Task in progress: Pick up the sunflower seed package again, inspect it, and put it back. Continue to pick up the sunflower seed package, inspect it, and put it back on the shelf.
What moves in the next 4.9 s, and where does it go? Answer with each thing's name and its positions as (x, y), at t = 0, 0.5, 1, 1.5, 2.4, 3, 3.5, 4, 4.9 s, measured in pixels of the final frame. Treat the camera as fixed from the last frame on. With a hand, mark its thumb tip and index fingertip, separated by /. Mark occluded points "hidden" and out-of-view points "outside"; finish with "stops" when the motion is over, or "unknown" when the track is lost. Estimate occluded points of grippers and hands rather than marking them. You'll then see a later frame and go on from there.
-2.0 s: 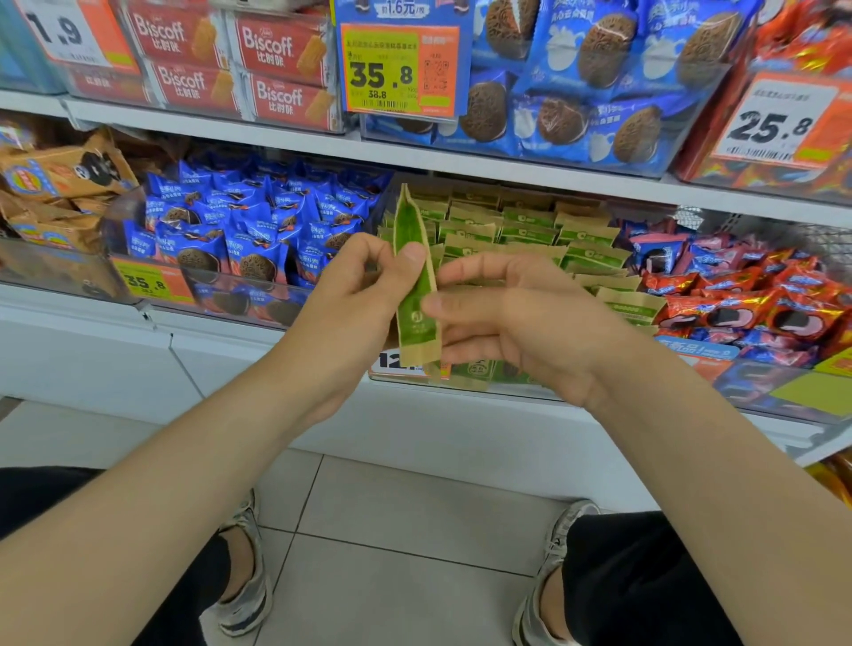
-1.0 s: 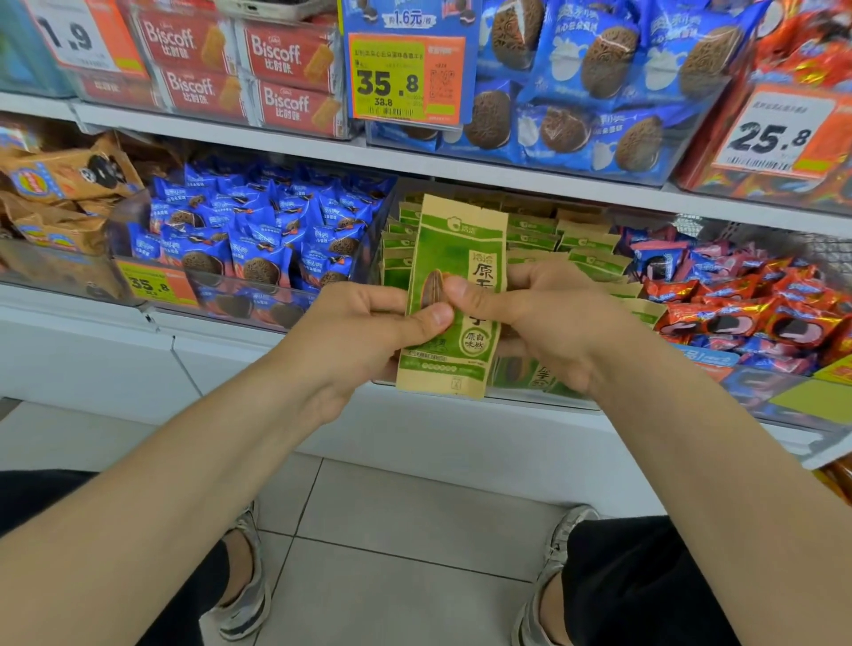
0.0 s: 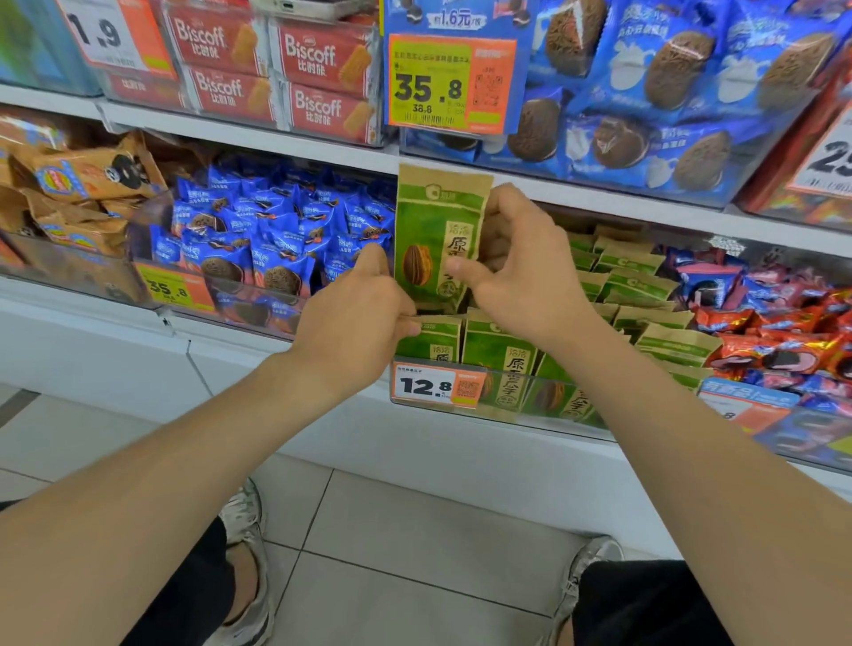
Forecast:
green sunflower seed packet: (438, 242) (427, 302) (431, 310) (431, 310) hidden hidden hidden hidden hidden
green sunflower seed packet: hidden hidden hidden (447, 239) (461, 319) (488, 359) (448, 328) (497, 284) (489, 278)
left hand: (417, 319)/(400, 332) (405, 318)/(396, 324) (407, 314)/(422, 291) (404, 338)/(418, 318) (428, 253)/(434, 245) (481, 285)/(485, 321) (424, 256)/(436, 289) (483, 320)/(485, 340) (454, 312)/(465, 303)
right hand: (446, 268)/(471, 228) (446, 293)/(431, 297) (433, 279)/(427, 277) (488, 201)/(481, 190) (507, 243)/(464, 260) (505, 282)/(490, 318) (432, 351)/(452, 319) (512, 260)/(503, 322) (539, 260)/(502, 268)

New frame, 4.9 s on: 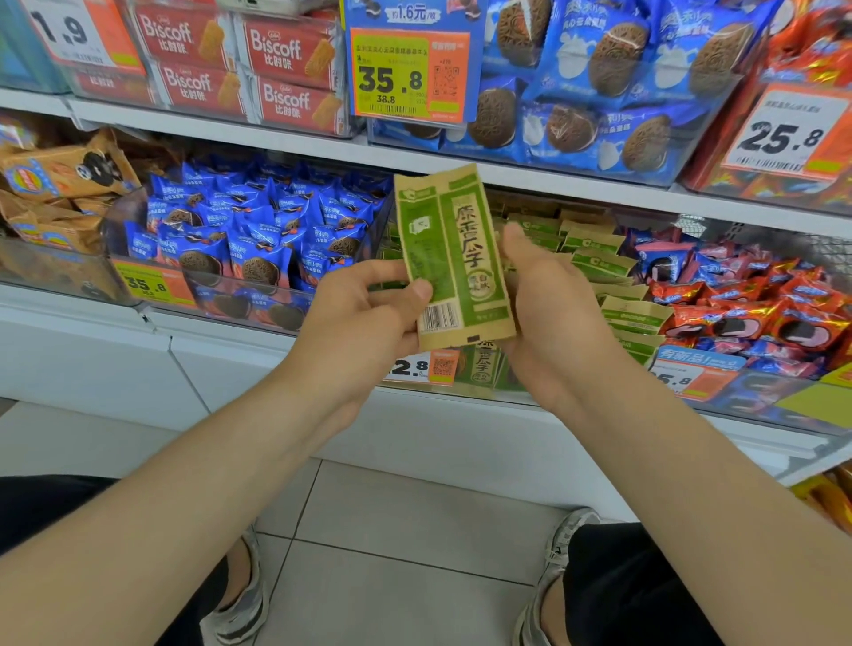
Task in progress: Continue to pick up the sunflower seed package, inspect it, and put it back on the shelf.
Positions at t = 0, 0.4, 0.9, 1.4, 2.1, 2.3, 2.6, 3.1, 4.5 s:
green sunflower seed packet: (454, 257) (434, 240) (455, 248) (426, 307) (431, 334) (432, 335) (449, 371) (443, 296) (405, 275)
left hand: (422, 290)/(433, 281) (450, 277)/(407, 250) (437, 317)/(471, 275) (428, 252)/(423, 265) (428, 289)/(431, 307) (420, 293)/(417, 309) (440, 303)/(444, 330) (420, 315)/(430, 313) (387, 306)/(406, 255)
right hand: (499, 238)/(467, 247) (471, 253)/(458, 264) (466, 263)/(464, 273) (430, 316)/(434, 323) (465, 278)/(443, 296) (458, 276)/(446, 291) (458, 291)/(472, 300) (462, 277)/(465, 267) (427, 254)/(398, 248)

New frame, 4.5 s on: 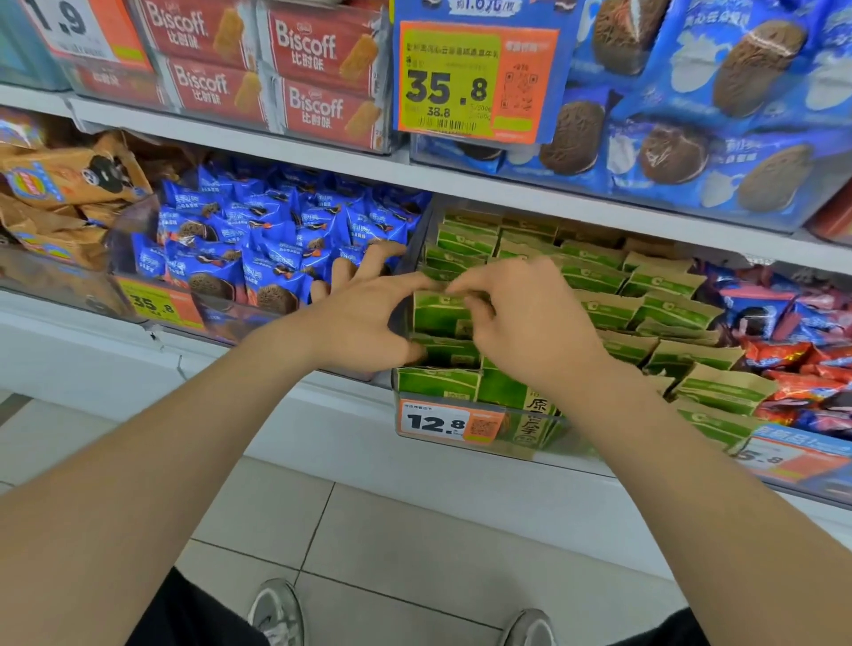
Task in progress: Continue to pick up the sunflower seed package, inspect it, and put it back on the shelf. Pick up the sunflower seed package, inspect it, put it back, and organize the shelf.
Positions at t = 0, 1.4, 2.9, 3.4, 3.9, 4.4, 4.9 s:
green sunflower seed packet: hidden (436, 282) (452, 286) (454, 303) (455, 276) (459, 382) (464, 461)
left hand: (420, 350)/(446, 290) (451, 384)/(432, 339) (450, 383)/(434, 356) (411, 319)/(424, 323) (430, 337)/(438, 352) (437, 294)/(456, 304) (450, 349)/(437, 388)
right hand: (472, 295)/(437, 285) (447, 317)/(448, 297) (464, 255)/(477, 245) (495, 240)/(491, 234) (481, 229)/(484, 217) (492, 283)/(499, 255) (480, 375)/(447, 391)

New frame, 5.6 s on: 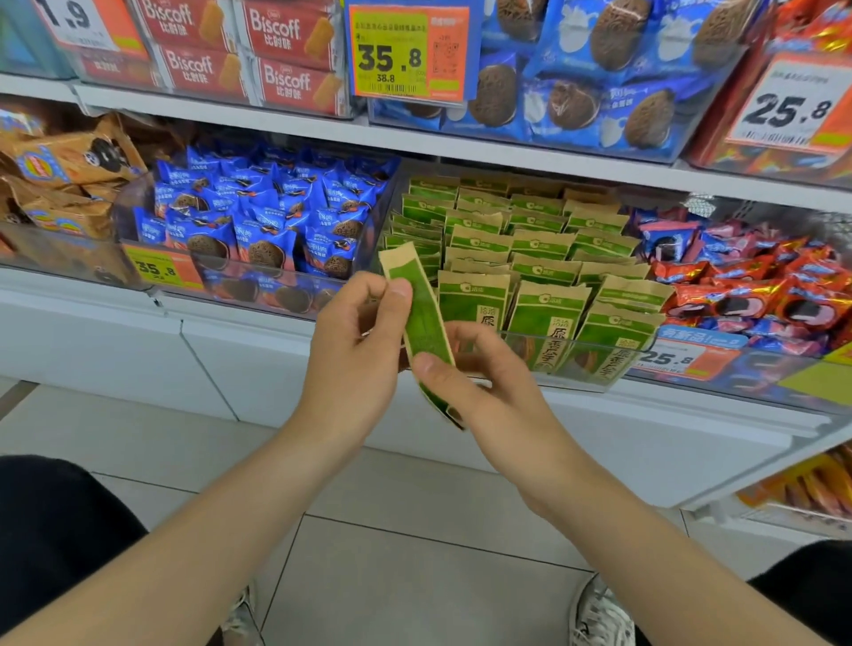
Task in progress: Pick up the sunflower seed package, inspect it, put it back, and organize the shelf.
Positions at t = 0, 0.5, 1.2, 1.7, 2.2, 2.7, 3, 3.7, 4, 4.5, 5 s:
green sunflower seed packet: (422, 330) (447, 299) (456, 309) (432, 312) (451, 324) (432, 402) (425, 407) (446, 310) (445, 194) (451, 170) (421, 211)
left hand: (401, 285)/(408, 315) (445, 363)/(446, 381) (423, 328)/(429, 342) (411, 342)/(393, 327) (440, 378)/(436, 332) (428, 340)/(436, 354) (427, 351)/(448, 356) (413, 305)/(424, 321) (395, 195)/(400, 239) (395, 294)/(415, 262) (393, 290)/(404, 242)
right hand: (420, 361)/(426, 343) (467, 312)/(458, 365) (473, 325)/(465, 320) (466, 339)/(461, 334) (469, 350)/(456, 349) (450, 333)/(455, 369) (455, 341)/(448, 378) (448, 259)/(483, 246) (471, 196)/(486, 194) (473, 176)/(486, 166) (443, 216)/(456, 195)

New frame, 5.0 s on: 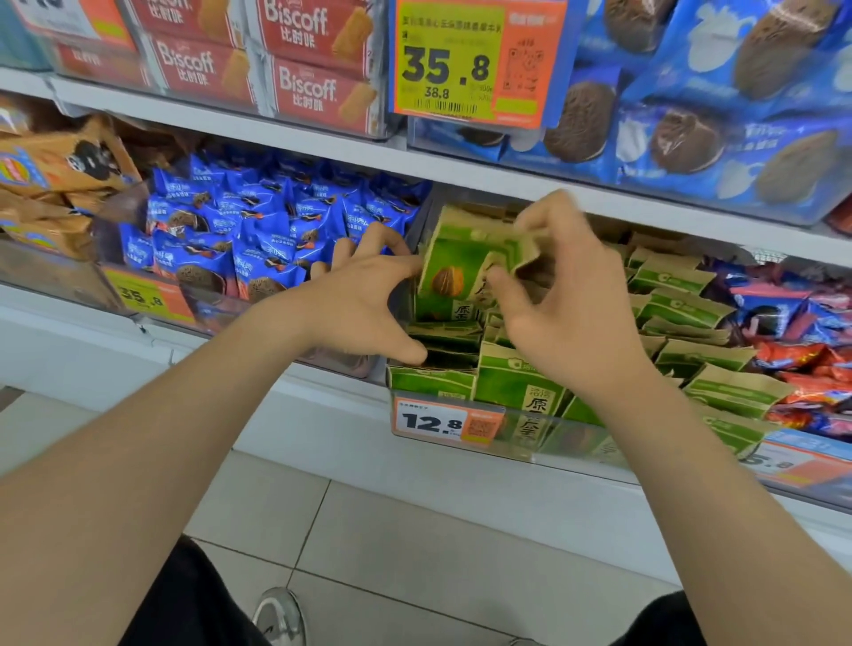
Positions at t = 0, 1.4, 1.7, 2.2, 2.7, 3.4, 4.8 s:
green sunflower seed packet: (469, 270) (432, 291) (440, 283) (443, 300) (443, 300) (443, 300) hidden
green sunflower seed packet: hidden hidden hidden (442, 271) (443, 270) (555, 270) (489, 358)
left hand: (420, 356)/(437, 293) (441, 313)/(406, 279) (444, 300)/(421, 307) (438, 326)/(419, 340) (452, 300)/(424, 335) (389, 259)/(420, 270) (485, 292)/(486, 295)
right hand: (494, 271)/(514, 249) (459, 297)/(452, 305) (463, 278)/(458, 269) (483, 271)/(466, 280) (478, 272)/(472, 262) (651, 183)/(643, 170) (509, 292)/(498, 330)

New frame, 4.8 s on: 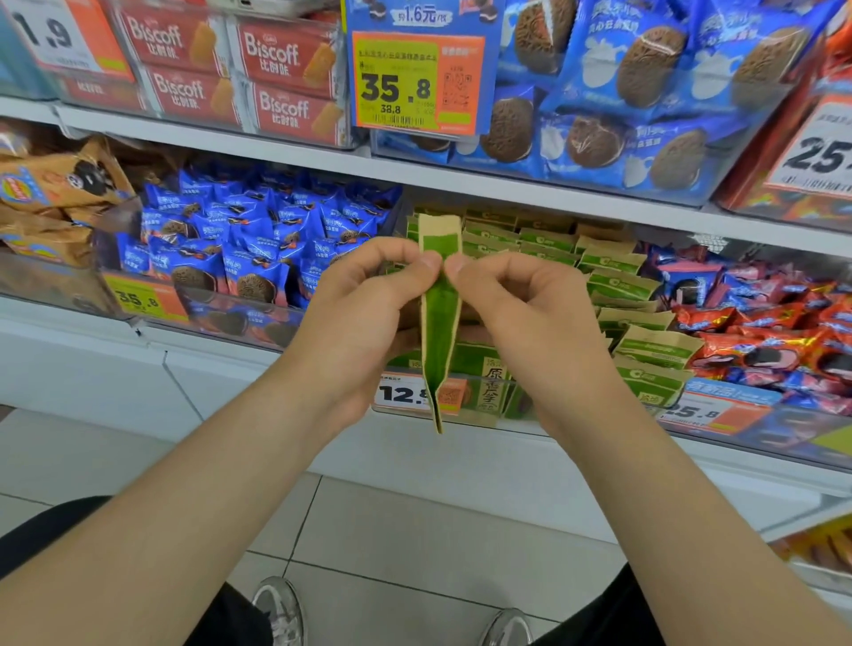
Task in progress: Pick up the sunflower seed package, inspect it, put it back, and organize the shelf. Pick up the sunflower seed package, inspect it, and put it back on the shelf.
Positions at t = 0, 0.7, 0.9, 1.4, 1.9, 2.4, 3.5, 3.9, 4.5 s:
green sunflower seed packet: (439, 317) (445, 262) (452, 258) (450, 263) (448, 252) (421, 284) (433, 378) (458, 306) (485, 201)
left hand: (436, 266)/(437, 269) (450, 298)/(460, 317) (440, 298)/(448, 322) (426, 287)/(432, 287) (449, 291)/(458, 285) (411, 261)/(417, 270) (446, 278)/(456, 316) (435, 295)/(454, 297) (403, 312)/(420, 291)
right hand: (453, 263)/(448, 296) (470, 253)/(458, 310) (469, 259)/(450, 308) (450, 283)/(474, 251) (462, 283)/(456, 283) (440, 318)/(435, 317) (464, 277)/(468, 299) (487, 260)/(502, 249) (501, 219)/(524, 190)

